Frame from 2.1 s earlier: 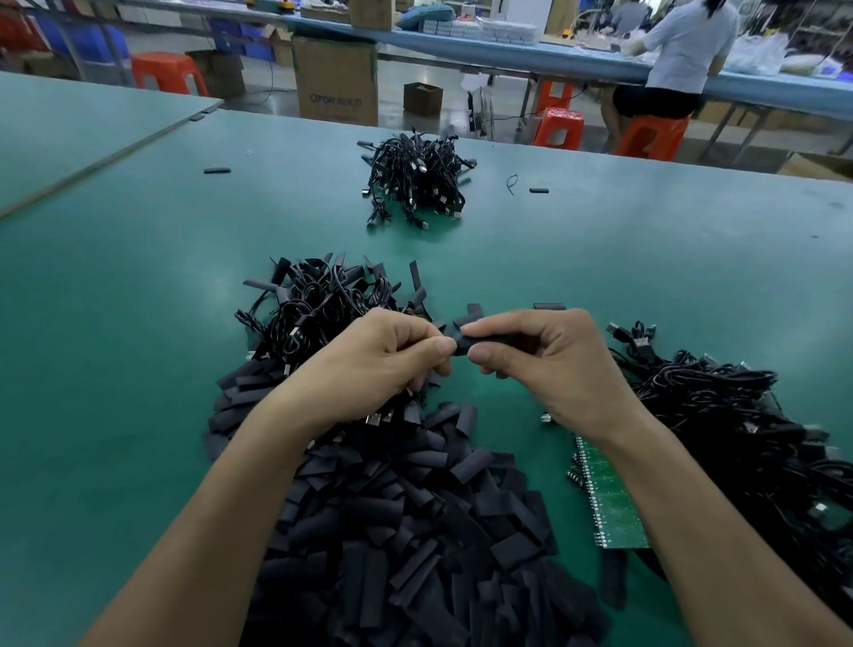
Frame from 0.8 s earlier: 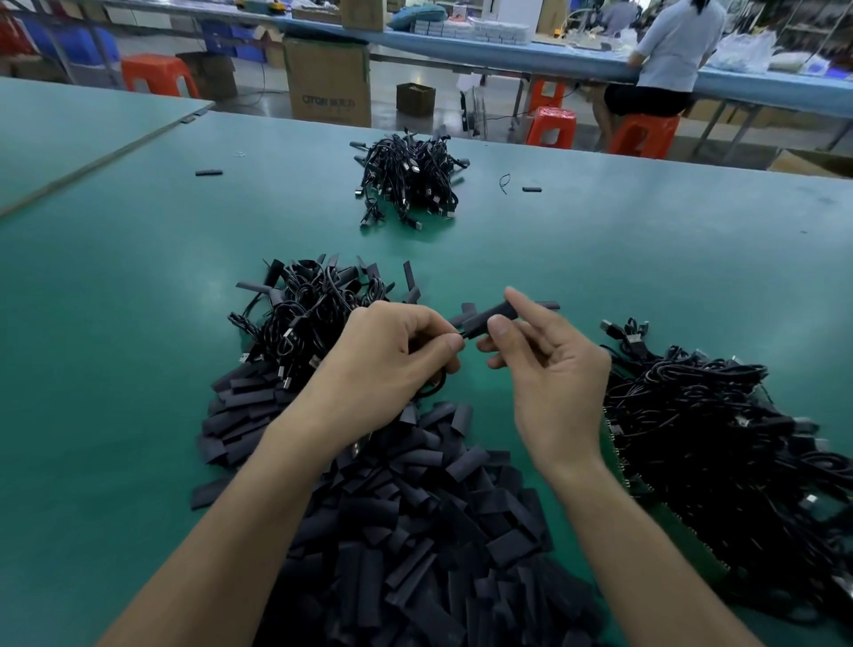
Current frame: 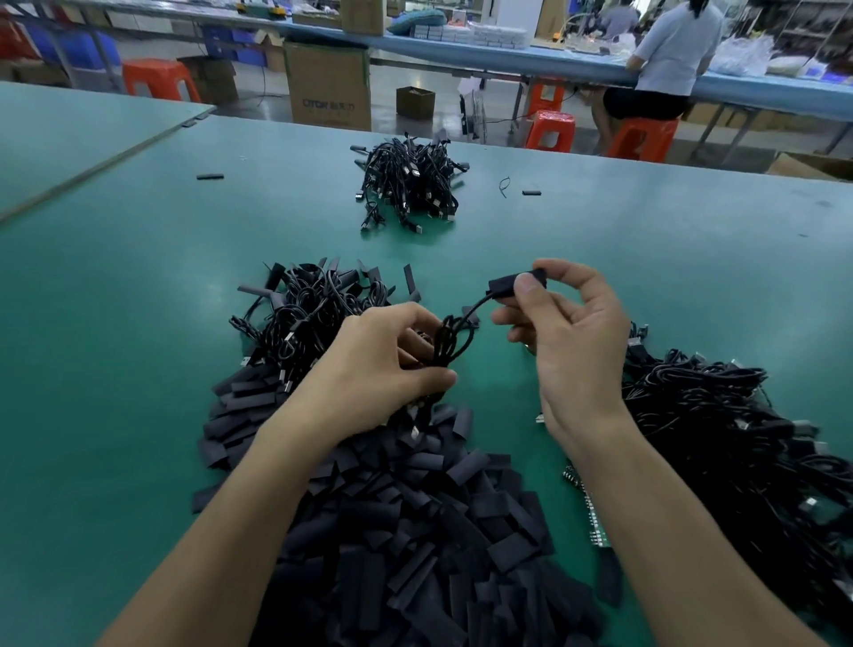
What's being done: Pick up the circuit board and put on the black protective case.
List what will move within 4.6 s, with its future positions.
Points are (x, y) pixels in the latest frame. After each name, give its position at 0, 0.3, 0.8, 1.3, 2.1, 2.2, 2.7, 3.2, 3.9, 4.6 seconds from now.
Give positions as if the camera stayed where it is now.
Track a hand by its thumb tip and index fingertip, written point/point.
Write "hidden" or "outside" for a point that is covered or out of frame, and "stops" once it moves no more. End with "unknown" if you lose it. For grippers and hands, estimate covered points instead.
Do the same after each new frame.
small circuit board with black USB cable: (453, 334) (347, 261) (364, 324) hidden hidden hidden hidden hidden hidden hidden
black protective sleeve: (516, 283) (330, 193) hidden hidden hidden hidden hidden hidden hidden hidden
green circuit board panel with cables: hidden hidden (582, 371) (587, 289) (472, 312) (468, 317) (464, 344) (481, 333) (453, 363) (479, 386)
small circuit board with black USB cable: hidden hidden hidden hidden hidden hidden hidden (423, 305) (321, 219) (347, 219)
left hand: (461, 374)/(447, 330) (380, 286)/(334, 252) (382, 329)/(366, 308) (391, 288)/(384, 285) (449, 319)/(441, 321) (449, 322)/(436, 321) (444, 336)/(432, 339) (434, 309)/(434, 317) (323, 216)/(326, 218) (335, 238)/(333, 218)
right hand: (521, 278)/(534, 268) (500, 375)/(520, 337) (567, 434)/(538, 384) (610, 314)/(554, 244) (457, 305)/(466, 317) (453, 310)/(458, 318) (441, 335)/(444, 342) (462, 314)/(465, 313) (441, 355)/(436, 349) (363, 440)/(343, 433)

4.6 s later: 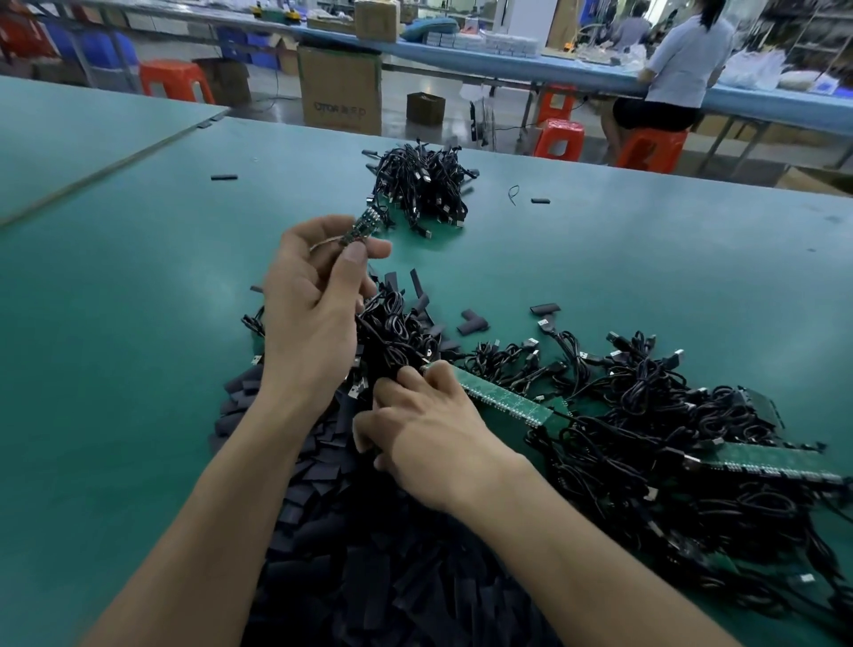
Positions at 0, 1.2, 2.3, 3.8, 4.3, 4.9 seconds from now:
small circuit board with black USB cable: (365, 224) (458, 305) (462, 326) (474, 333) (474, 343) (471, 348)
black protective sleeve: hidden (499, 313) (506, 331) (515, 336) (518, 342) (507, 345)
left hand: (352, 243)/(352, 223) (441, 313)/(438, 310) (459, 330)/(464, 323) (465, 334)/(455, 344) (464, 343)/(462, 358) (466, 344)/(467, 365)
right hand: (372, 442)/(353, 434) (485, 313)/(490, 296) (477, 340)/(476, 307) (494, 339)/(487, 327) (492, 347)/(486, 326) (481, 347)/(479, 320)

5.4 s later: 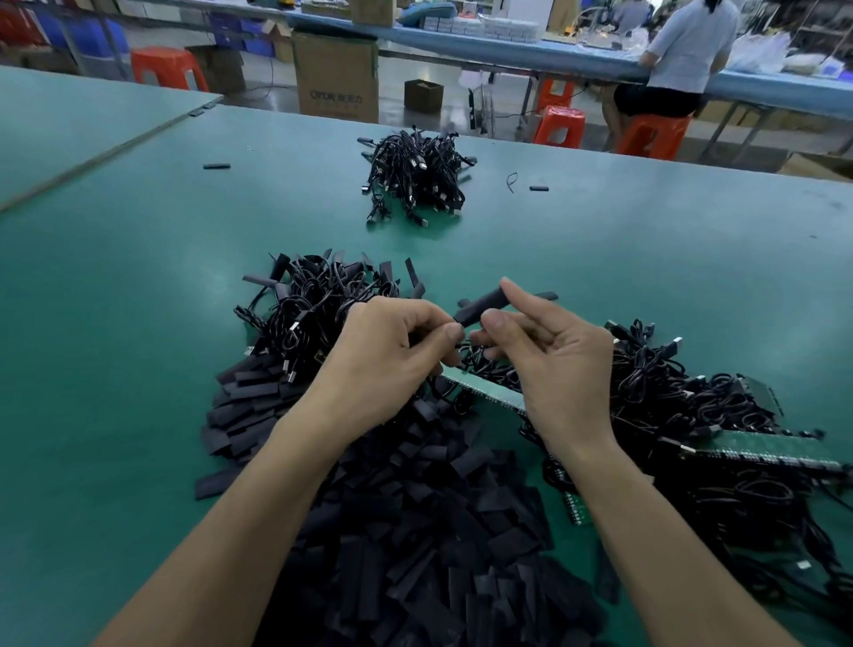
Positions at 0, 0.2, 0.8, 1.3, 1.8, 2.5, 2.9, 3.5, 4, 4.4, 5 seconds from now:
green circuit board panel with cables: (485, 387) (485, 387) (485, 387) (475, 354) (492, 343) (501, 364) (527, 356) (558, 286) (553, 289) (493, 370) (535, 338)
small circuit board with black USB cable: (456, 326) (458, 324) (418, 282) (354, 294) hidden hidden hidden hidden hidden hidden hidden
black protective sleeve: (481, 307) (481, 304) (496, 249) hidden hidden hidden hidden hidden hidden hidden hidden
small circuit board with black USB cable: hidden hidden hidden hidden hidden hidden (452, 320) (327, 255) (323, 253) (417, 282) (327, 254)
left hand: (455, 324)/(460, 345) (456, 325)/(465, 342) (432, 309)/(418, 271) (374, 306)/(350, 245) (471, 353)/(452, 347) (475, 373)/(462, 378) (467, 330)/(452, 341) (339, 246)/(337, 252) (336, 244)/(334, 249) (419, 284)/(418, 289) (338, 254)/(340, 271)
right hand: (485, 316)/(503, 273) (484, 310)/(497, 273) (473, 285)/(530, 233) (478, 351)/(462, 342) (475, 351)/(478, 353) (478, 377)/(473, 373) (491, 358)/(488, 354) (543, 278)/(551, 280) (535, 285)/(544, 286) (454, 378)/(444, 373) (511, 341)/(504, 356)

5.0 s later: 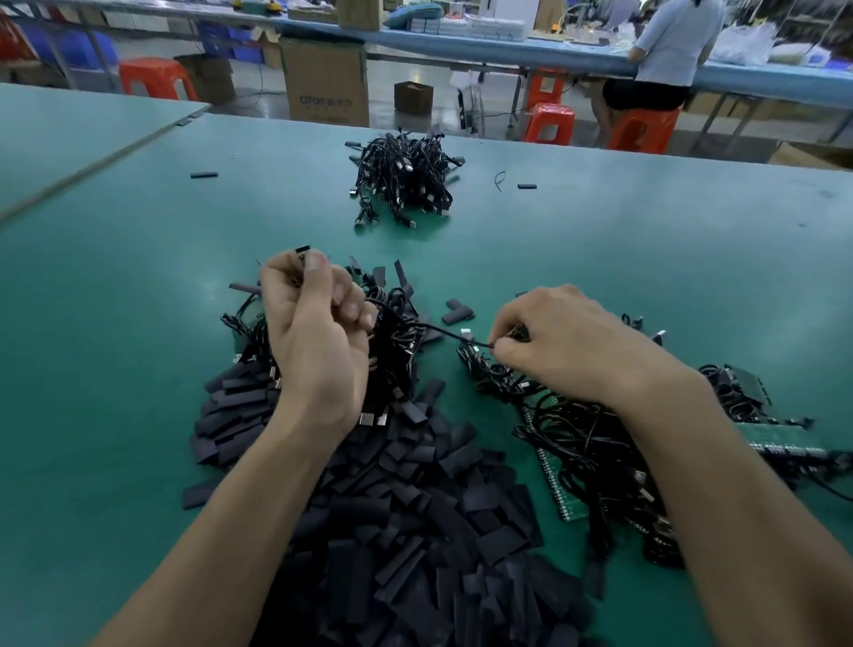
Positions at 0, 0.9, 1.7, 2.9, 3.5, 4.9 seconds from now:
green circuit board panel with cables: (514, 336) (494, 363) (559, 286) (474, 375) stops
small circuit board with black USB cable: (305, 259) (381, 304) (295, 224) (436, 294) (447, 303) (440, 334)
black protective sleeve: hidden hidden hidden (450, 336) (496, 305) (484, 329)
left hand: (317, 259)/(319, 276) (379, 295)/(377, 320) (308, 216)/(308, 238) (416, 308)/(424, 294) (423, 322)/(432, 309) (435, 347)/(442, 333)
right hand: (494, 340)/(488, 355) (446, 372)/(437, 386) (565, 276)/(558, 269) (454, 348)/(456, 342) (470, 311)/(470, 283) (455, 343)/(447, 314)

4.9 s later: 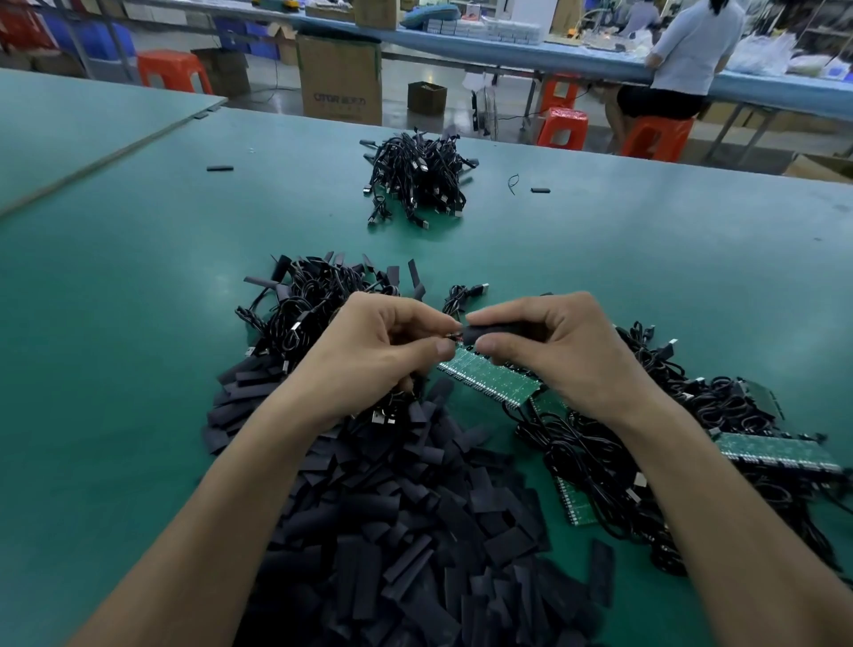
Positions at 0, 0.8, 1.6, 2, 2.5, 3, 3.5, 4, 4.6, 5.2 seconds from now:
green circuit board panel with cables: (490, 376) (490, 376) (490, 376) (490, 376) (470, 369) (502, 340) (497, 355) (494, 371) (558, 297) (510, 383)
small circuit board with black USB cable: (456, 335) (461, 344) (470, 339) (473, 338) (330, 286) hidden hidden hidden hidden hidden
black protective sleeve: (501, 332) (500, 340) (488, 313) (540, 268) hidden hidden hidden hidden hidden hidden
small circuit board with black USB cable: hidden hidden hidden hidden hidden hidden hidden (470, 364) (392, 265) (396, 244)
left hand: (450, 348)/(458, 334) (456, 344)/(455, 358) (470, 347)/(474, 355) (471, 373)/(471, 359) (350, 270)/(318, 244) (469, 340)/(460, 326) (470, 351)/(459, 355) (469, 364)/(468, 373) (387, 256)/(401, 273) (372, 252)/(393, 223)
right hand: (471, 345)/(465, 315) (474, 347)/(469, 317) (486, 310)/(497, 283) (549, 261)/(562, 245) (460, 393)/(452, 353) (487, 346)/(468, 338) (475, 366)/(488, 356) (476, 385)/(476, 378) (546, 295)/(556, 295) (455, 421)/(457, 405)

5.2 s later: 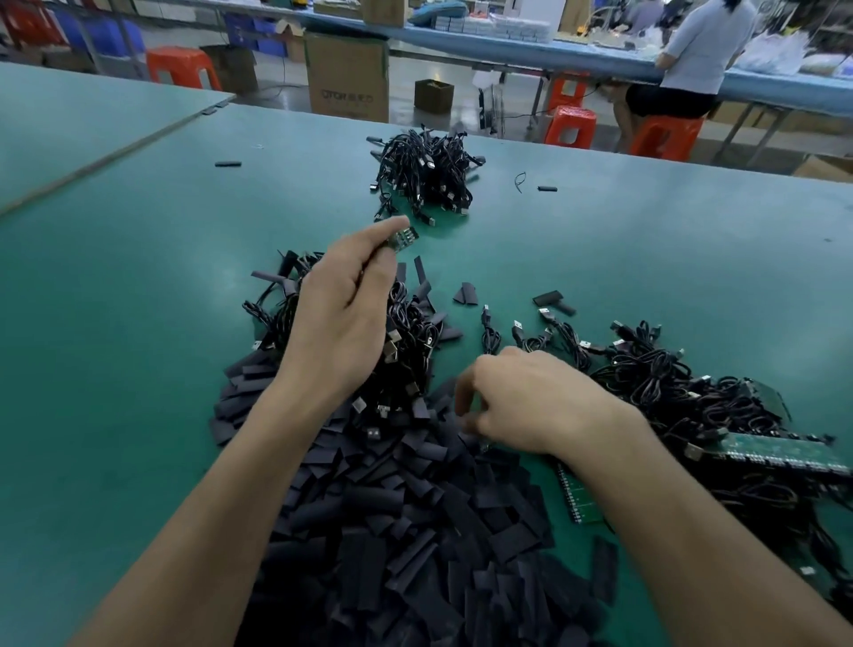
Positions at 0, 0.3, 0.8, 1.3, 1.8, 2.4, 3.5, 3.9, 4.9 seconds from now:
green circuit board panel with cables: (515, 377) (489, 421) stops
small circuit board with black USB cable: (403, 239) (414, 243) (418, 235) (467, 293) (467, 304) (469, 308) (467, 317) (464, 330) (472, 323)
black protective sleeve: hidden hidden (459, 400) (503, 342) (516, 311) (521, 317) (511, 320) (501, 331) (508, 325)
left hand: (379, 246)/(400, 218) (401, 261)/(405, 219) (402, 251)/(412, 232) (442, 305)/(459, 287) (444, 311)/(457, 294) (448, 319)/(455, 300) (450, 324)/(464, 312) (465, 330)/(457, 313) (464, 323)/(460, 331)
right hand: (459, 417)/(461, 401) (441, 440)/(433, 402) (444, 402)/(465, 398) (501, 311)/(493, 319) (500, 323)/(504, 286) (497, 316)/(504, 297) (488, 325)/(490, 293) (473, 341)/(471, 313) (485, 330)/(485, 306)

